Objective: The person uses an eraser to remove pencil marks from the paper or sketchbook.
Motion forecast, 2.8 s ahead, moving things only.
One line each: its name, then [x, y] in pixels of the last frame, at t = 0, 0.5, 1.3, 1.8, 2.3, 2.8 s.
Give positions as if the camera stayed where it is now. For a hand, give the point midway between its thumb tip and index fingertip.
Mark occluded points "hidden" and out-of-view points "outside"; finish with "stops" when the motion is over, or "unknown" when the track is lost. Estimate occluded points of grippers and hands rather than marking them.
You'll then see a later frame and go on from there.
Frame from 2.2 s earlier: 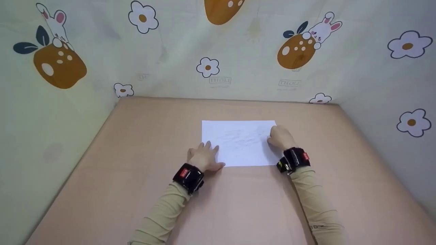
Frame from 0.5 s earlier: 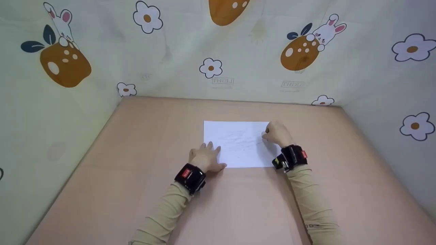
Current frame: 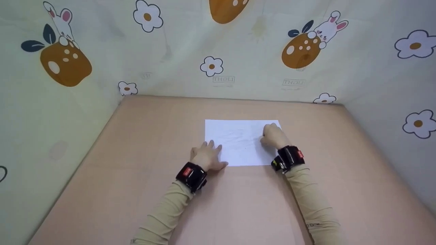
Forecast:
small eraser: [262, 138] [261, 138] [253, 142] [256, 143] [259, 146] [267, 132]
right hand: [262, 142] [262, 142] [255, 147] [259, 147] [262, 149] [267, 138]

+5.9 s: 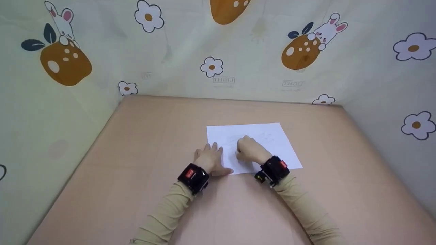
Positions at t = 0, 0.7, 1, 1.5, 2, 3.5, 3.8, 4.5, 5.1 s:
small eraser: hidden hidden hidden [234, 155] hidden [226, 159] hidden hidden [229, 152]

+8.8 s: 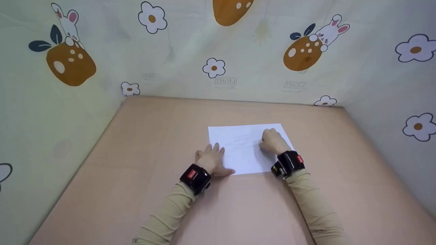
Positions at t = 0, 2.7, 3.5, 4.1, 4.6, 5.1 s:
small eraser: hidden [244, 151] [261, 142] [269, 140] [262, 144] [258, 144]

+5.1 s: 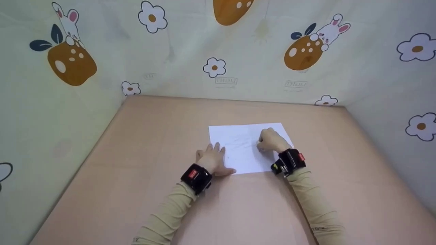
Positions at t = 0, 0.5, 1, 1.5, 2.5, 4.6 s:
small eraser: [259, 144] [270, 139] hidden hidden hidden hidden
right hand: [262, 149] [272, 144] [277, 141] [278, 141] [277, 139] [255, 145]

